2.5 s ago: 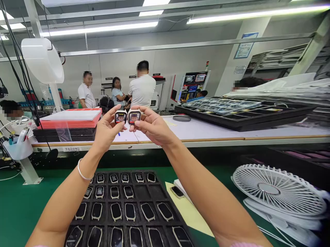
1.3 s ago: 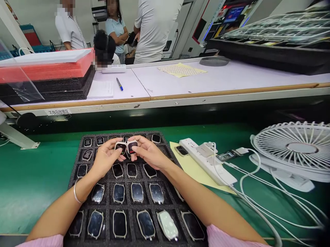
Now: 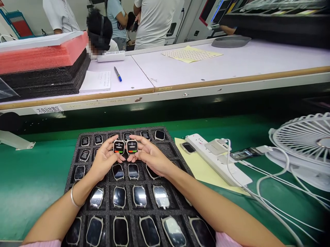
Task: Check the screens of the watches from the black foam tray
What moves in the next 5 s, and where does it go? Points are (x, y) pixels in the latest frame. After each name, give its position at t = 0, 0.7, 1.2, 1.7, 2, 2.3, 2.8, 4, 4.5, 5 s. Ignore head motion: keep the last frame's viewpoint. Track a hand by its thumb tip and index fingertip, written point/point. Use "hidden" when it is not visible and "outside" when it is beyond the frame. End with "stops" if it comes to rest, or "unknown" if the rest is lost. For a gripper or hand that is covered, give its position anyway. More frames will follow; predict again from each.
silver square smartwatch: (119, 147) (119, 149) (121, 150) (120, 152) (119, 154) (119, 153) (120, 152) (121, 151) (119, 152) (118, 152)
left hand: (122, 152)/(117, 136) (124, 154)/(120, 140) (123, 155)/(122, 143) (124, 152)/(121, 144) (124, 151)/(122, 148) (125, 152)/(122, 147) (125, 152)/(123, 145) (127, 159)/(123, 143) (125, 151)/(121, 147) (125, 151)/(120, 147)
right hand: (134, 155)/(129, 137) (132, 154)/(128, 139) (132, 152)/(130, 143) (132, 155)/(129, 144) (132, 147)/(130, 146) (131, 149)/(130, 145) (131, 151)/(129, 145) (131, 152)/(131, 144) (133, 148)/(131, 145) (132, 153)/(130, 145)

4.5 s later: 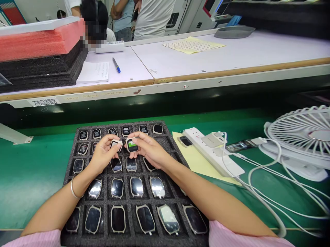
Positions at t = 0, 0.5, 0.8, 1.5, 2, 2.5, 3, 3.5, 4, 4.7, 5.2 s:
left hand: (123, 143)/(119, 140) (123, 144)/(118, 140) (123, 143)/(118, 140) (123, 146)/(119, 139) (123, 150)/(119, 135) (120, 140)/(117, 138) (120, 140)/(117, 136) (122, 147)/(119, 133) (120, 141)/(119, 137) (122, 150)/(121, 135) (120, 149)/(120, 135)
right hand: (131, 140)/(129, 138) (130, 146)/(128, 138) (131, 148)/(128, 138) (129, 146)/(129, 136) (130, 149)/(130, 135) (128, 146)/(127, 135) (129, 144)/(128, 136) (130, 150)/(128, 134) (130, 142)/(130, 137) (131, 140)/(131, 137) (130, 149)/(132, 137)

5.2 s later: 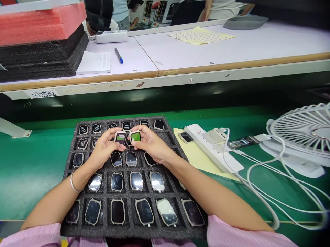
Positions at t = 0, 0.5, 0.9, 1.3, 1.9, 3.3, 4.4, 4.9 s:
silver square smartwatch: (121, 138) (120, 139) (119, 138) (147, 138) hidden hidden hidden hidden
silver square smartwatch: (136, 137) (135, 138) (133, 136) (168, 132) (165, 139) stops
silver square smartwatch: (78, 160) (78, 160) (78, 160) (78, 160) hidden (115, 140) stops
silver square smartwatch: hidden hidden hidden hidden (95, 160) (125, 141) stops
left hand: (120, 143)/(121, 130) (119, 136)/(120, 132) (126, 147)/(121, 130) (148, 145)/(147, 133) (86, 153)/(82, 152) (120, 142)/(119, 135) stops
right hand: (131, 144)/(133, 131) (130, 139)/(131, 133) (136, 143)/(131, 128) (164, 139)/(161, 126) (143, 154)/(134, 145) (128, 144)/(123, 133) (129, 147)/(121, 135) (129, 147)/(121, 135)

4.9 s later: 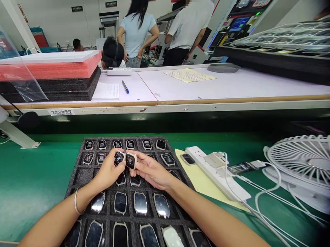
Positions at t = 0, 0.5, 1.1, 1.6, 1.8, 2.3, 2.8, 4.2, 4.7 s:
silver square smartwatch: (119, 158) (118, 158) (117, 157) (117, 158) (118, 158) (122, 156) (124, 160) stops
silver square smartwatch: (130, 161) (131, 160) (132, 160) (132, 160) (132, 161) (136, 157) (135, 160) stops
left hand: (125, 161)/(124, 151) (124, 160)/(123, 151) (123, 160)/(122, 150) (124, 160)/(123, 150) (125, 161)/(123, 151) (124, 154)/(122, 147) (126, 161)/(125, 153) stops
right hand: (135, 164)/(127, 152) (136, 163)/(127, 152) (137, 164)/(128, 151) (137, 163)/(128, 151) (137, 165)/(129, 153) (137, 156)/(133, 149) (134, 163)/(131, 154) (135, 160)/(132, 155) (134, 164)/(132, 155)

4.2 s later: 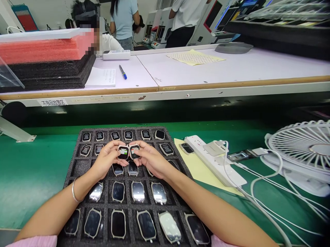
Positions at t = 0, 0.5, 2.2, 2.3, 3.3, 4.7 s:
silver square smartwatch: (123, 152) (123, 153) hidden (91, 230) (115, 146) (120, 148)
silver square smartwatch: (135, 152) (134, 152) hidden hidden (131, 145) (133, 148)

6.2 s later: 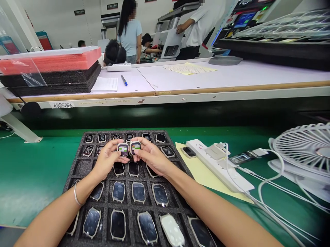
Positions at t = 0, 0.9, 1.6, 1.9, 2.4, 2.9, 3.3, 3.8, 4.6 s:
silver square smartwatch: (123, 150) (121, 141) outside hidden (120, 127) (120, 151) stops
silver square smartwatch: (136, 148) (133, 141) hidden hidden (139, 125) (132, 150) stops
left hand: (124, 152)/(122, 142) (120, 142)/(122, 132) outside unknown
right hand: (133, 151)/(131, 141) (135, 139)/(130, 133) unknown

